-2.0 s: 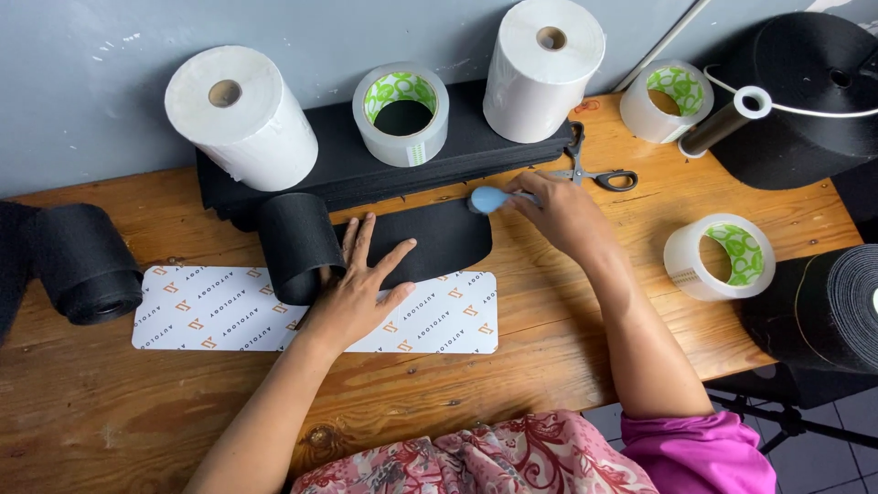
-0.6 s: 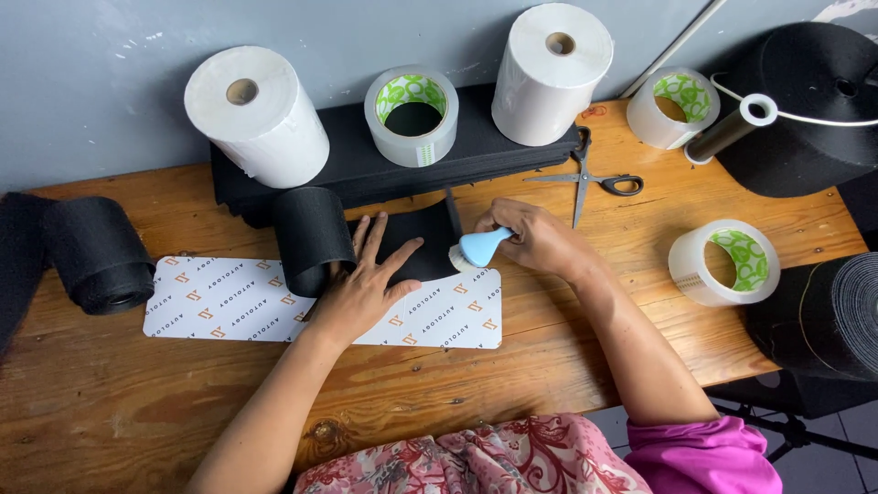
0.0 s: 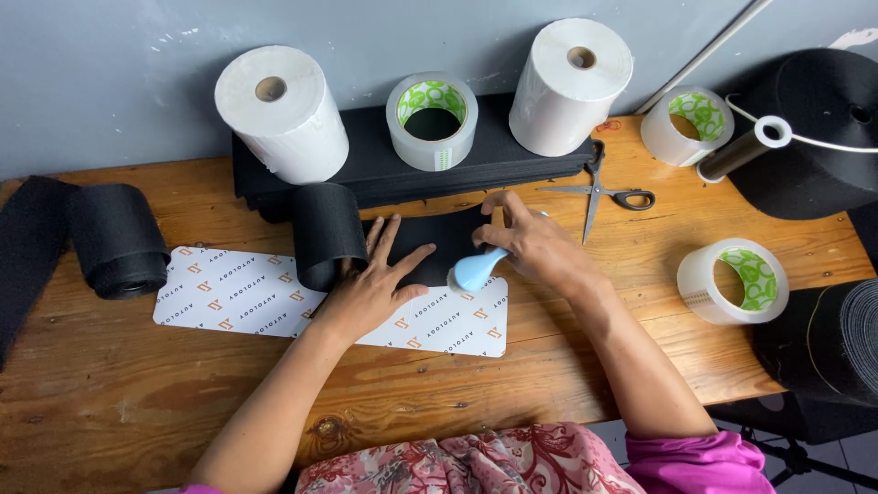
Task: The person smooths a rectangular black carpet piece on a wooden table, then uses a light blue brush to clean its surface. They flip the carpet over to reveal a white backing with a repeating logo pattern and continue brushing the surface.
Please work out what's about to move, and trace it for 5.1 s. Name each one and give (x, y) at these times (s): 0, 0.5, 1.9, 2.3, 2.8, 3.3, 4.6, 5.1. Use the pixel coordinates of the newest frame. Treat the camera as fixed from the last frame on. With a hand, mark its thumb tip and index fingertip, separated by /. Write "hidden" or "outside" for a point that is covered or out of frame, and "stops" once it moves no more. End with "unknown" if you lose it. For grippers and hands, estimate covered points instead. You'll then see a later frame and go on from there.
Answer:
black rectangular carpet strip: (377, 244) (392, 245) (381, 263) (372, 276) stops
light blue brush: (483, 265) (538, 269) (580, 202) (537, 207) (532, 206) (533, 204) (555, 205) (545, 196)
left hand: (429, 289)/(430, 251) (354, 279)/(367, 244) (210, 272)/(210, 253) (211, 290)/(218, 264) (428, 319)/(420, 236) (444, 305)/(439, 246) (437, 294)/(438, 260) (437, 295)/(438, 262)
right hand: (504, 249)/(475, 242) (532, 217)/(531, 220) (550, 230)/(557, 225) (519, 239)/(524, 234) (513, 241)/(516, 229) (514, 236)/(512, 223) (561, 217)/(557, 197) (552, 210)/(546, 185)

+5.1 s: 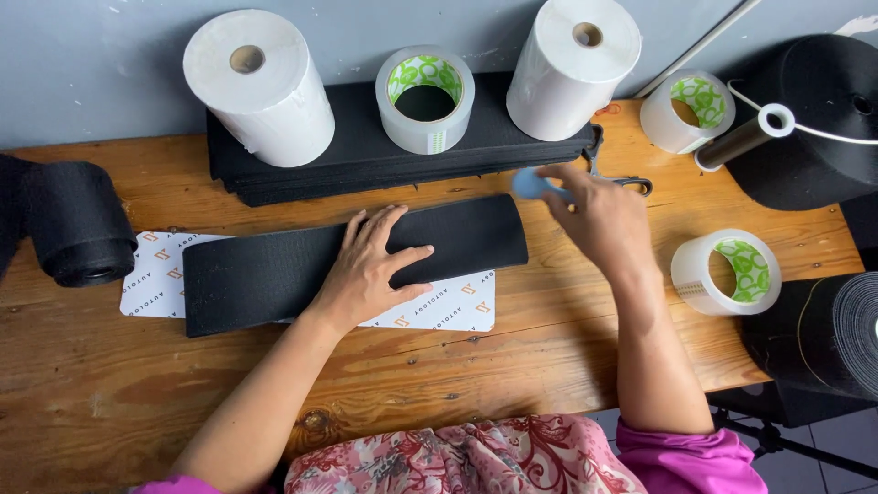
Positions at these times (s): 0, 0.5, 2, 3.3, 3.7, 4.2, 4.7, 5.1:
light blue brush: (542, 185) (520, 187) (522, 211) (488, 192) (522, 198) (551, 194) (545, 229) (542, 202)
right hand: (549, 200)/(543, 174) (523, 200)/(521, 180) (525, 209)/(521, 198) (494, 205)/(491, 184) (528, 206)/(524, 189) (564, 203)/(555, 185) (548, 230)/(539, 216) (550, 207)/(549, 193)

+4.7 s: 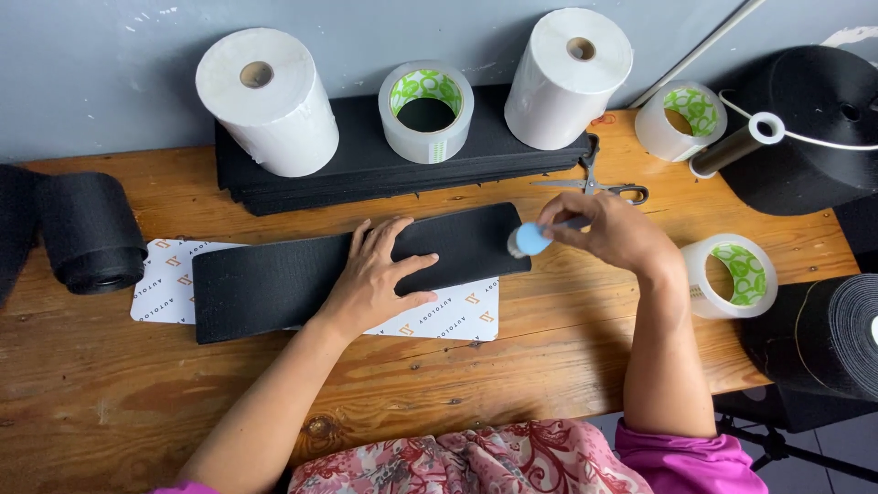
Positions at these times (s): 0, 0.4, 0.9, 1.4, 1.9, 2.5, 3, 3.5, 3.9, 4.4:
black rectangular carpet strip: (362, 272) (362, 272) (361, 273) (361, 272) (362, 274) (364, 273) (409, 257) (419, 249) stops
light blue brush: (542, 235) (539, 209) (488, 205) (468, 226) (512, 211) (519, 210) (560, 191) (536, 170) (444, 234) (455, 223)
left hand: (434, 297)/(434, 261) (433, 297)/(434, 262) (434, 296)/(433, 261) (433, 297)/(430, 262) (433, 296)/(431, 262) (431, 295)/(428, 252) (413, 291)/(410, 248) (424, 280)/(416, 256) (427, 286)/(419, 258) (427, 288)/(419, 259)
right hand: (544, 236)/(536, 222) (546, 214)/(545, 200) (493, 212)/(493, 194) (475, 232)/(476, 214) (518, 220)/(513, 200) (526, 222)/(518, 205) (570, 205)/(563, 187) (532, 197)/(540, 154) (451, 241)/(439, 224) (461, 233)/(448, 215)

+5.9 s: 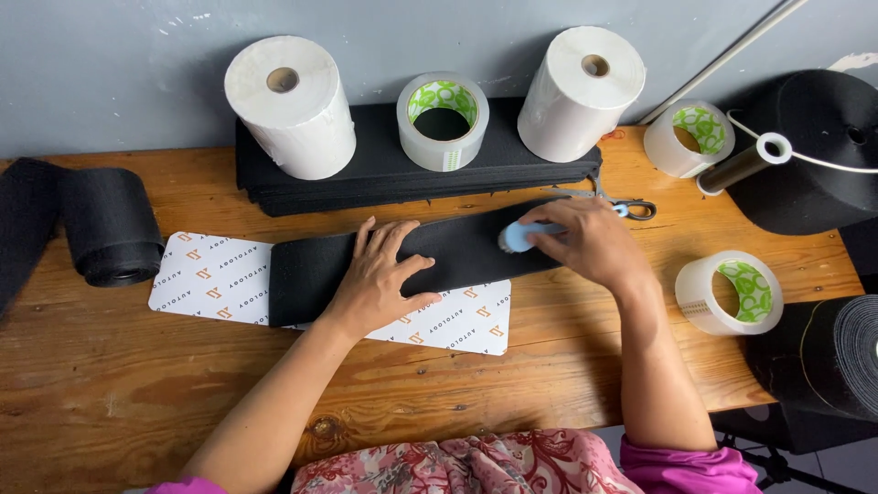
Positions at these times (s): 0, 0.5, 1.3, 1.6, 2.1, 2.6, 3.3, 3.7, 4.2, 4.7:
black rectangular carpet strip: (431, 255) (431, 255) (430, 258) (432, 259) (431, 259) (426, 258) (428, 259) (429, 258) (435, 260) (451, 258)
light blue brush: (530, 233) (533, 230) (484, 225) (464, 237) (459, 261) (468, 255) (496, 214) (512, 204) (470, 239) (490, 231)
left hand: (436, 295)/(428, 263) (436, 297)/(427, 265) (436, 298)/(426, 265) (437, 296)/(427, 265) (438, 297)/(424, 266) (434, 297)/(426, 263) (436, 298)/(427, 264) (436, 298)/(427, 264) (429, 302)/(428, 262) (353, 295)/(349, 228)
right hand: (530, 239)/(524, 223) (532, 237)/(529, 219) (482, 232)/(480, 213) (467, 244)/(460, 225) (461, 265)/(451, 248) (470, 258)/(461, 243) (498, 226)/(495, 204) (513, 211)/(513, 183) (463, 259)/(469, 223) (482, 251)/(491, 218)

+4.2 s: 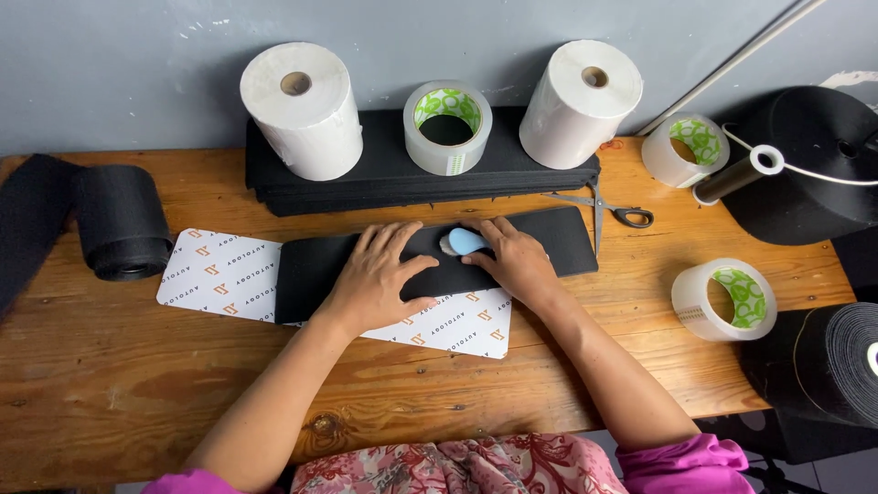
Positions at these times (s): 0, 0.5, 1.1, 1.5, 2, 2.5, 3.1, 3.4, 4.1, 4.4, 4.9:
black rectangular carpet strip: (438, 261) (454, 260) (450, 260) (451, 257) (452, 255) (449, 250) (465, 258) (469, 272) (471, 265) stops
light blue brush: (472, 242) (492, 234) (494, 234) (498, 233) (501, 231) (494, 229) (459, 244) (441, 255) (487, 226) (454, 246) (466, 239)
white logo-patterned backing sheet: (335, 292) (335, 292) (335, 292) (335, 292) (336, 285) (336, 282) (346, 279) (346, 280) (345, 276) (343, 275) (338, 273)
left hand: (431, 302)/(431, 263) (357, 293)/(355, 228) (316, 262)/(310, 246) (326, 258)/(334, 269) (343, 304)/(339, 265) (346, 291)/(347, 233) (371, 304)/(375, 242) stops
right hand: (465, 261)/(471, 226) (484, 253)/(493, 221) (484, 253)/(494, 220) (489, 252)/(501, 220) (492, 252)/(503, 220) (488, 239)/(499, 220) (471, 253)/(461, 236) (451, 264)/(443, 248) (494, 239)/(487, 220) (463, 255)/(451, 240) (475, 247)/(466, 231)

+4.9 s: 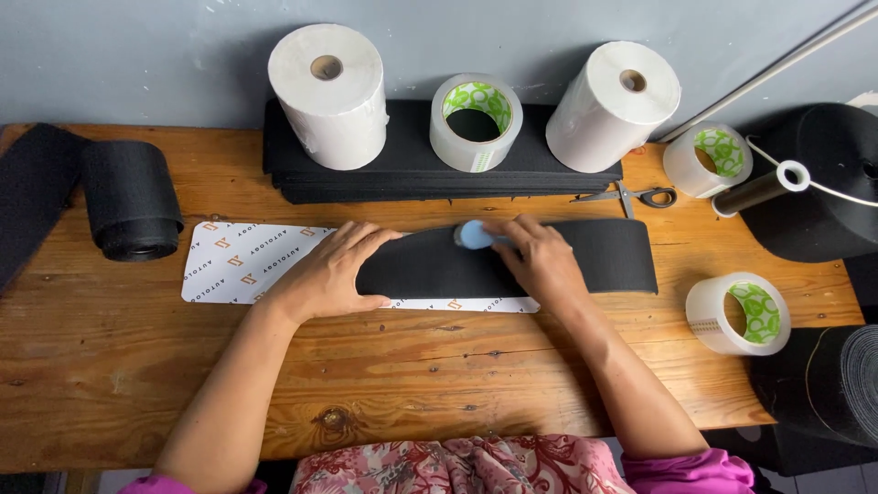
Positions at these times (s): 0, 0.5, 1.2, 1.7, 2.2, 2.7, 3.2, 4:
black rectangular carpet strip: (488, 262) (489, 261) (492, 264) (495, 263) (499, 263) (505, 273) stops
light blue brush: (487, 236) (510, 217) (471, 251) (463, 245) (434, 263) (428, 294) (446, 250) (425, 250)
right hand: (495, 245)/(487, 228) (516, 229)/(511, 213) (480, 259)/(470, 244) (469, 254)/(463, 238) (446, 278)/(430, 258) (439, 298)/(421, 284) (462, 261)/(450, 245) (438, 255)/(423, 245)

